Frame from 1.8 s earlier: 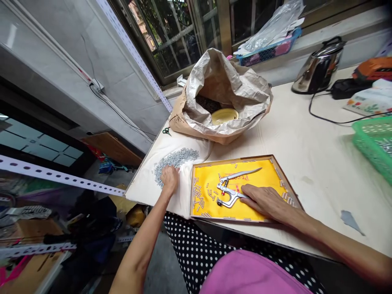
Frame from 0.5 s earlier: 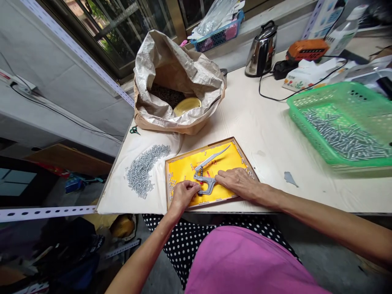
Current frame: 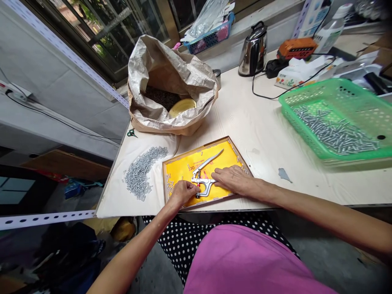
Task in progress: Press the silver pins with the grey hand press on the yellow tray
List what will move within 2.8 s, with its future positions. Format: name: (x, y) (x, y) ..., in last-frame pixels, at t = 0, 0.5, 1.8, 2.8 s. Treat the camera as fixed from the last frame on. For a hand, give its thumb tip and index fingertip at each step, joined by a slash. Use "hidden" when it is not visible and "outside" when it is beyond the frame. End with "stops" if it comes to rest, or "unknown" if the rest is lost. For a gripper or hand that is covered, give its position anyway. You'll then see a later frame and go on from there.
grey metal hand press: (204, 179) (204, 177) (206, 170) (210, 172)
left hand: (201, 189)/(195, 196) (201, 188)/(193, 197) (216, 177)/(215, 171) (233, 183)/(231, 182)
right hand: (216, 184)/(216, 180) (220, 185)/(208, 161) (220, 177)/(220, 162) (228, 150)/(228, 153)

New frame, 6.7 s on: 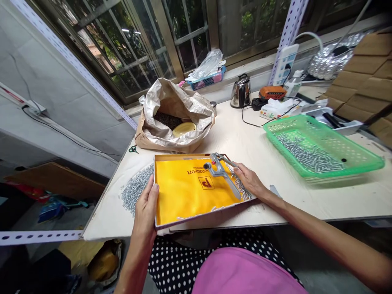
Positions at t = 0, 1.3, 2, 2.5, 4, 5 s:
grey metal hand press: (222, 171) (216, 173) (199, 195) (192, 196) (199, 192) (198, 195)
left hand: (157, 181)/(153, 174) (193, 173)/(194, 168) (177, 177)/(175, 176) (149, 187)/(151, 186) (154, 177)/(155, 181) (163, 187)/(165, 188)
right hand: (234, 167)/(229, 163) (232, 169)/(228, 163) (213, 175)/(214, 176) (202, 176)/(202, 180) stops

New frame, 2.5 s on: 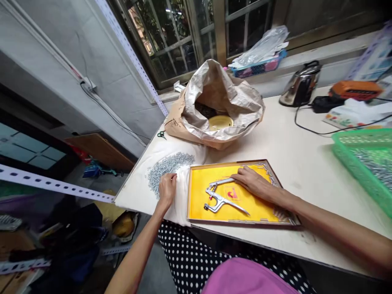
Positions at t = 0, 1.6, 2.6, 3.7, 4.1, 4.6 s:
left hand: (176, 176)/(178, 175) (180, 167)/(181, 171) (189, 179)/(191, 181) (218, 206)/(214, 211) (219, 209)/(210, 216) (219, 209)/(211, 215)
right hand: (235, 179)/(232, 182) (234, 177)/(233, 176) (235, 178)/(231, 179) (235, 176)/(231, 178) (234, 178)/(230, 178) (237, 211)/(228, 181)

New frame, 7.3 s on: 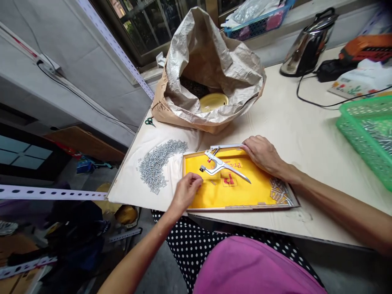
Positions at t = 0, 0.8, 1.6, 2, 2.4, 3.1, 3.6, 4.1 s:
grey metal hand press: (220, 163) (220, 179) (220, 183) (219, 184) (220, 185) (225, 181) (222, 179) (210, 177)
silver pin: (202, 180) (209, 186) (209, 192) (209, 193) (209, 194) hidden hidden hidden
left hand: (200, 178)/(200, 180) (211, 185)/(209, 187) (211, 191)/(207, 194) (211, 192)/(207, 197) (209, 191)/(205, 198) (228, 190)/(229, 169) (226, 181)/(224, 176) (232, 195)/(230, 196)
right hand: (241, 147)/(242, 151) (229, 160)/(233, 162) (226, 179)/(225, 159) (233, 195)/(223, 167) (233, 192)/(223, 167) (235, 189)/(230, 172) (229, 181)/(230, 172) (229, 162)/(230, 164)

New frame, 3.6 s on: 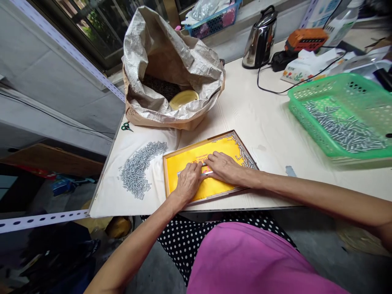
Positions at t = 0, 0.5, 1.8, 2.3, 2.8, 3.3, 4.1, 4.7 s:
grey metal hand press: (202, 173) (190, 174) (192, 175) (194, 175) (195, 178) (194, 184) (193, 185) (200, 176)
silver pin: hidden hidden (179, 181) (185, 185) (185, 188) (183, 194) (183, 196) hidden
left hand: (205, 174)/(202, 170) (210, 186)/(209, 188) (180, 181)/(179, 184) (189, 184)/(183, 188) (193, 188)/(184, 192) (187, 194)/(182, 197) (188, 195)/(182, 199) (203, 184)/(202, 166)
right hand: (207, 174)/(208, 166) (206, 156)/(207, 158) (206, 156)/(207, 159) (206, 154)/(207, 157) (207, 157)/(207, 159) (208, 164)/(206, 165) (205, 191)/(201, 167) (206, 183)/(199, 164)

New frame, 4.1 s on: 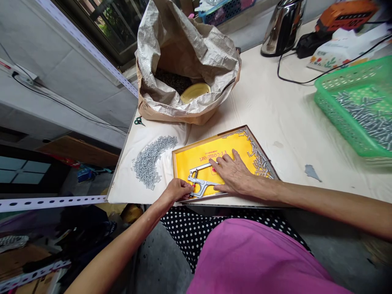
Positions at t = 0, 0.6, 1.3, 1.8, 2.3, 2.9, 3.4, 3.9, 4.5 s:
grey metal hand press: (203, 180) (209, 170) (208, 165) (205, 167) (207, 169) (208, 164) stops
silver pin: hidden hidden hidden hidden hidden (180, 163) (199, 175) stops
left hand: (197, 189)/(191, 192) (213, 179)/(212, 161) (213, 167)/(211, 161) (223, 175)/(223, 175) (157, 158)/(158, 162) (179, 163)/(180, 164) (199, 174)/(199, 177) (202, 175)/(197, 183) (205, 175)/(197, 182)
right hand: (214, 186)/(211, 161) (216, 178)/(209, 158) (215, 165)/(215, 156) (219, 148)/(219, 150) (212, 169)/(218, 167) (216, 166)/(219, 169) (217, 168)/(216, 172) (217, 169)/(216, 170) (222, 175)/(211, 149)

